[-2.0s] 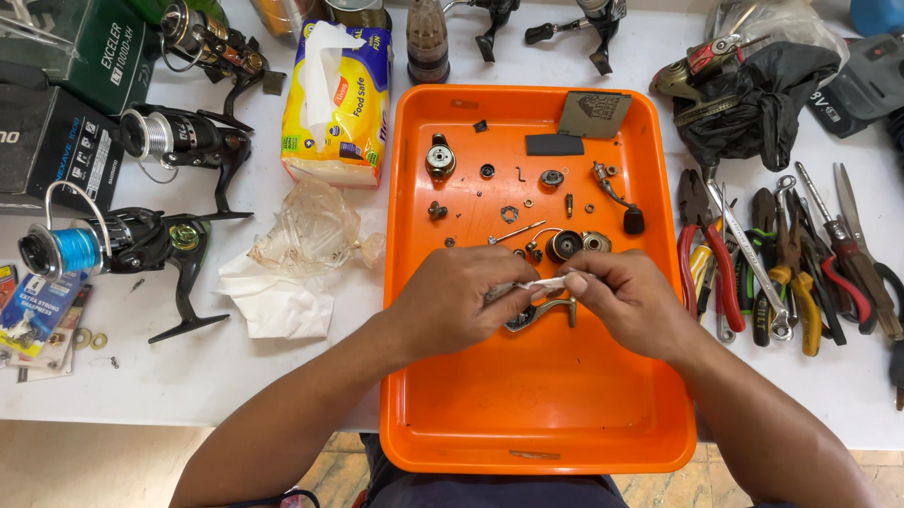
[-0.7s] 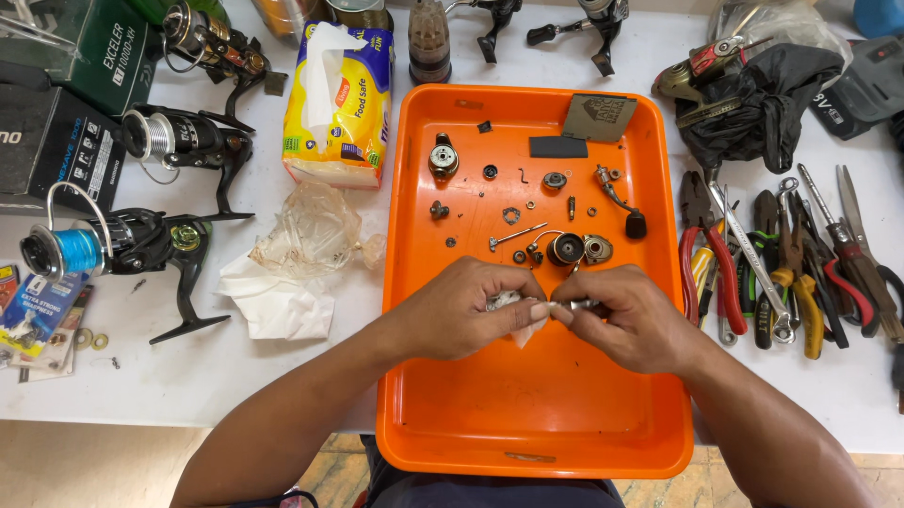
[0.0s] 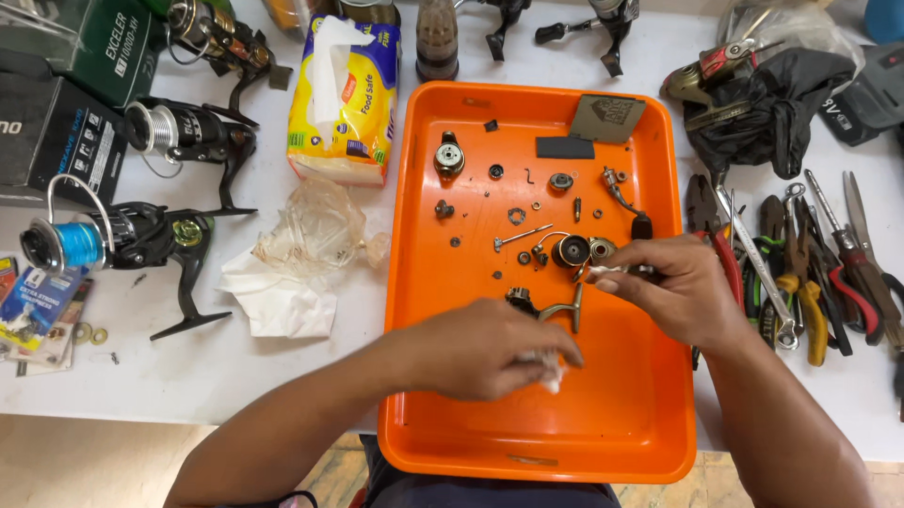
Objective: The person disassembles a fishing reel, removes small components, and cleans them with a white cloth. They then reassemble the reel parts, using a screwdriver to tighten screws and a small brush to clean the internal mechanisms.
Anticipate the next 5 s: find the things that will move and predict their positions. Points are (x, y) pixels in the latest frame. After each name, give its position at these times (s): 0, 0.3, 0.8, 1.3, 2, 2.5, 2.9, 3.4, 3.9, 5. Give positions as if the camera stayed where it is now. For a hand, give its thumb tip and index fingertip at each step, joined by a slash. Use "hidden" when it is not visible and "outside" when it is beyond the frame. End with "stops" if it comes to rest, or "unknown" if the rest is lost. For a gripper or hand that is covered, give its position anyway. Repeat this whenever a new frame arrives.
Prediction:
crumpled stained white tissue: (545, 370) (523, 435) (503, 417) stops
metal tweezers: (621, 270) (601, 282) (602, 291) (604, 287) (602, 288) (599, 286) (600, 301) (594, 282) (582, 282) (587, 274)
small wad of white tissue: (593, 274) (569, 286) (564, 301) (567, 302) (559, 289) (555, 279) (557, 289) (554, 283) (550, 281) (562, 271)
left hand: (545, 368)/(576, 364) (560, 459)/(580, 422) (555, 308)/(557, 308) (557, 309)/(561, 294) (545, 290)/(557, 280) (545, 287)/(554, 276) (551, 292)/(548, 275) (544, 289)/(550, 282) (542, 280)/(543, 278) (524, 351)/(540, 278)
right hand: (599, 281)/(596, 271) (575, 291)/(565, 287) (569, 315)/(558, 306) (564, 305)/(567, 296) (561, 299)/(558, 289) (562, 286)/(559, 271) (561, 297)/(556, 280) (566, 296)/(565, 267) (584, 290)/(573, 271) (593, 278)/(587, 270)

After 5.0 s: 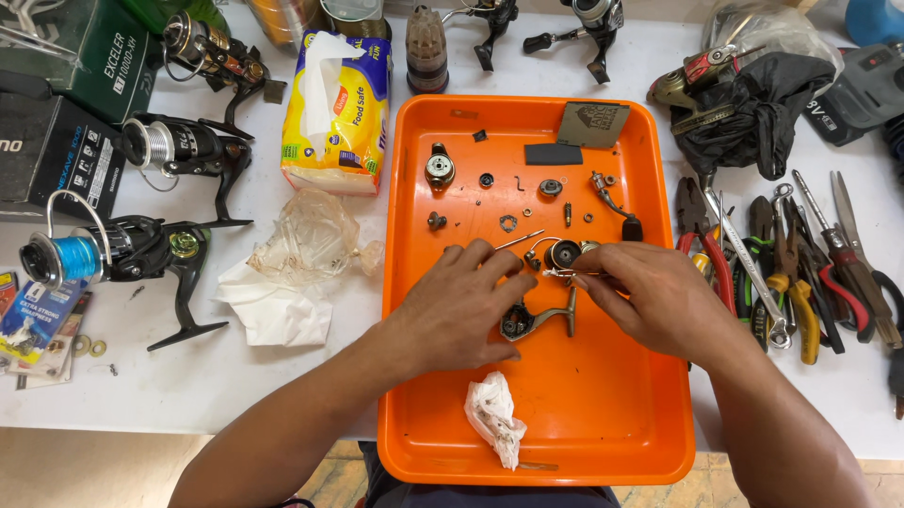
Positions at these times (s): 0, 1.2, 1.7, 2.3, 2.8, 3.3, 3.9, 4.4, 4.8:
metal tweezers: (576, 275) (602, 239) (608, 246) (586, 276) (585, 290) (571, 286) (552, 294) (572, 289) (554, 287)
bronze reel body with foot: (530, 320) (549, 282) (535, 266) (539, 267) (534, 265) (537, 271) (544, 263) (542, 271) (541, 275)
small wad of white tissue: (552, 272) (584, 232) (592, 238) (564, 274) (559, 281) (546, 280) hidden hidden hidden
left hand: (516, 352)/(530, 280) (518, 297)/(547, 265) (538, 304)/(544, 239) (533, 282)/(544, 252) (532, 282)/(537, 248) (538, 296)/(539, 264) (538, 278)/(549, 269) (535, 289)/(542, 273) (538, 293)/(543, 269)
right hand: (582, 279)/(577, 271) (613, 239)/(601, 242) (621, 252)/(602, 243) (592, 284)/(589, 267) (591, 291)/(590, 276) (583, 291)/(579, 280) (563, 298)/(562, 291) (560, 294)/(550, 284) (556, 294)/(558, 286)

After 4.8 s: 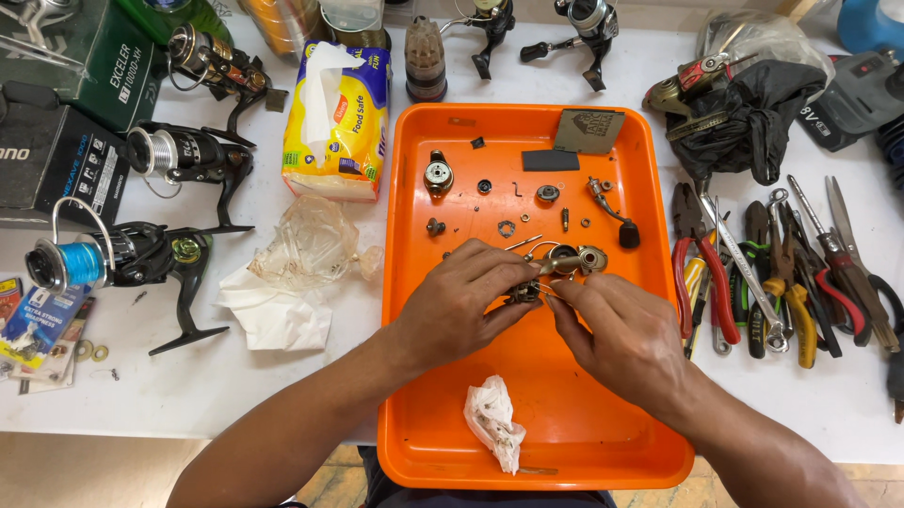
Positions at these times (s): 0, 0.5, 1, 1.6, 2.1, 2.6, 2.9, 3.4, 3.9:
metal tweezers: (551, 291) (550, 294) (586, 284) (577, 288) (560, 291) (549, 291) (547, 294) (543, 295) (559, 289)
bronze reel body with foot: (537, 278) (537, 270) (530, 280) (521, 250) (520, 261) (528, 262) stops
small wad of white tissue: hidden hidden (545, 273) (546, 276) (536, 281) (528, 284) hidden hidden hidden
left hand: (535, 296)/(540, 272) (531, 288)/(541, 280) (534, 289)/(540, 264) (499, 248)/(495, 231) (507, 254)/(521, 236) (511, 273)/(535, 225) (522, 290)/(541, 230) (524, 293)/(545, 241) (516, 273)/(543, 229)
right hand: (553, 298)/(554, 290) (557, 296)/(559, 291) (578, 288)/(570, 276) (577, 290)/(577, 280) (562, 295)/(565, 287) (556, 299)/(558, 294) (553, 299)/(559, 298) (554, 303)/(558, 309) (564, 296)/(571, 292)

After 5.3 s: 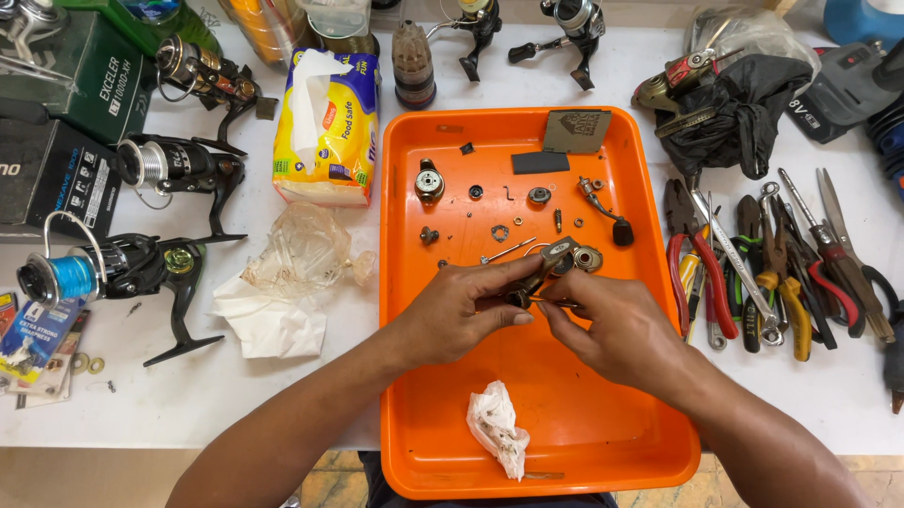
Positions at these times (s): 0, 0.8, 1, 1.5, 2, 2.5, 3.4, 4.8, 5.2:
metal tweezers: (548, 301) (553, 283) (546, 284) (580, 283) (552, 294) (580, 284) (562, 303) (578, 297) (560, 292)
left hand: (525, 315)/(541, 256) (517, 292)/(531, 232) (517, 301)/(529, 234) (514, 289)/(527, 230) (520, 304)/(534, 239) (529, 306)/(531, 235) (534, 314)/(554, 264) (533, 324)/(539, 257) (530, 315)/(526, 246)
right hand: (549, 312)/(552, 299) (555, 287)/(557, 286) (554, 290)/(554, 291) (578, 289)/(582, 277) (549, 296)/(551, 293) (579, 290)/(583, 280) (559, 308)/(558, 302) (568, 305)/(568, 300) (561, 301)/(566, 288)

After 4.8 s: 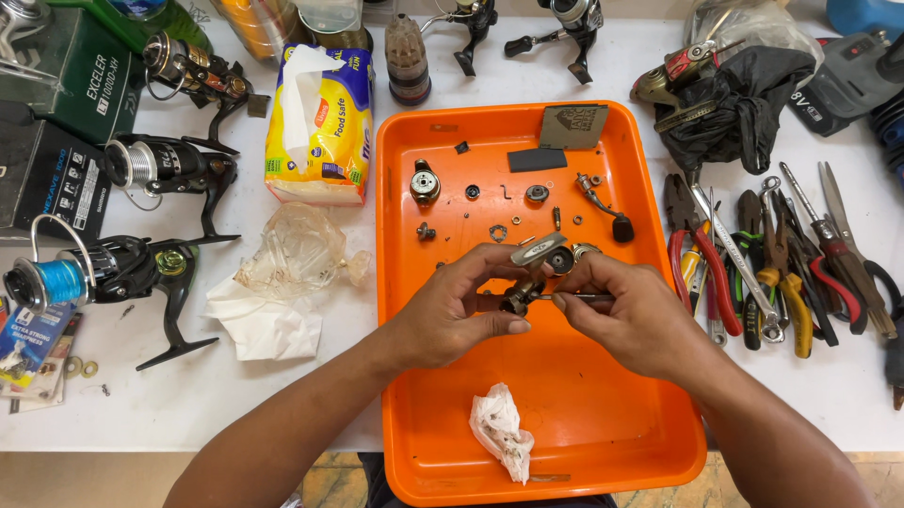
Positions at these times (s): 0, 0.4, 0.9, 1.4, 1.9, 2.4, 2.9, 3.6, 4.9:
metal tweezers: (576, 296) (558, 292) (542, 289) (557, 274) (541, 285) (588, 289) (579, 268) (545, 249) (321, 206)
bronze reel body with foot: (525, 288) (522, 278) (518, 272) (512, 267) (517, 272) (510, 263) (500, 254) (402, 213) (230, 219)
small wad of white tissue: hidden hidden hidden (543, 262) (544, 273) (545, 284) (557, 267) (529, 249) (290, 220)
left hand: (530, 325)/(535, 257) (526, 316)/(523, 246) (525, 307)/(515, 241) (508, 281)/(502, 236) (523, 303)/(518, 240) (506, 280)/(510, 221) (498, 267)/(509, 208) (408, 219)/(415, 168) (267, 224)/(258, 194)
right hand: (566, 305)/(566, 299) (559, 301)/(564, 288) (550, 295)/(557, 300) (570, 278)/(577, 290) (552, 288)/(560, 298) (577, 293)/(575, 276) (586, 271)/(582, 265) (558, 253)/(555, 247) (315, 206)/(315, 202)

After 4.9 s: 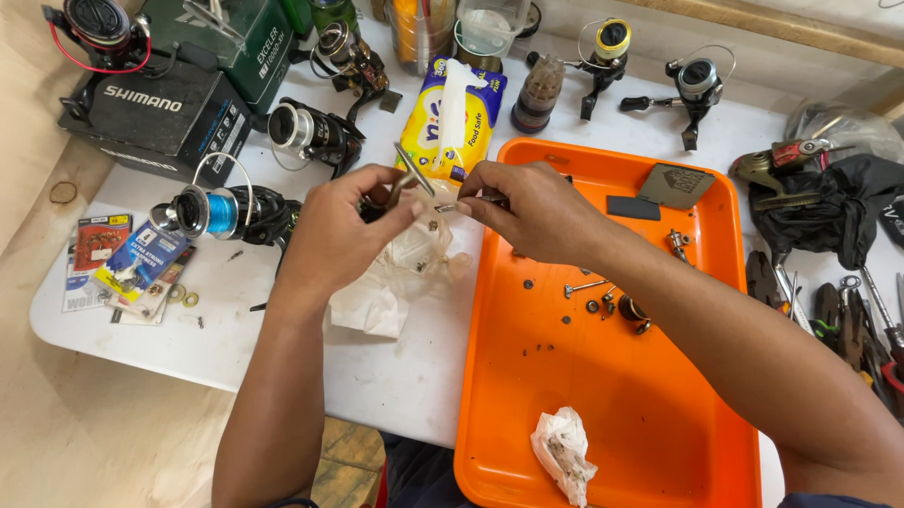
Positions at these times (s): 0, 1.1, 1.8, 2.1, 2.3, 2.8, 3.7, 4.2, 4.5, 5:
metal tweezers: (469, 203) (624, 300) (622, 309) (620, 311) (627, 318) (620, 325) (611, 333) (610, 324) (613, 323) (650, 302)
bronze reel body with foot: (391, 195) (594, 280) (597, 287) (598, 291) (594, 287) (592, 308) (590, 315) (590, 300) (591, 297) (590, 288)
left hand: (423, 207)/(417, 180) (579, 286)/(598, 238) (586, 292)/(606, 247) (587, 291)/(609, 251) (585, 286)/(607, 246) (588, 307)/(612, 275) (588, 304)/(617, 288) (583, 277)/(611, 262) (583, 274)/(611, 262) (584, 269)/(615, 249)
right hand: (466, 202)/(462, 198) (639, 299)/(633, 300) (635, 306)/(629, 309) (631, 312)/(628, 312) (633, 318)/(629, 314) (626, 322)/(620, 314) (618, 336)/(615, 327) (626, 323)/(619, 317) (627, 321)/(621, 321) (661, 310)/(654, 294)

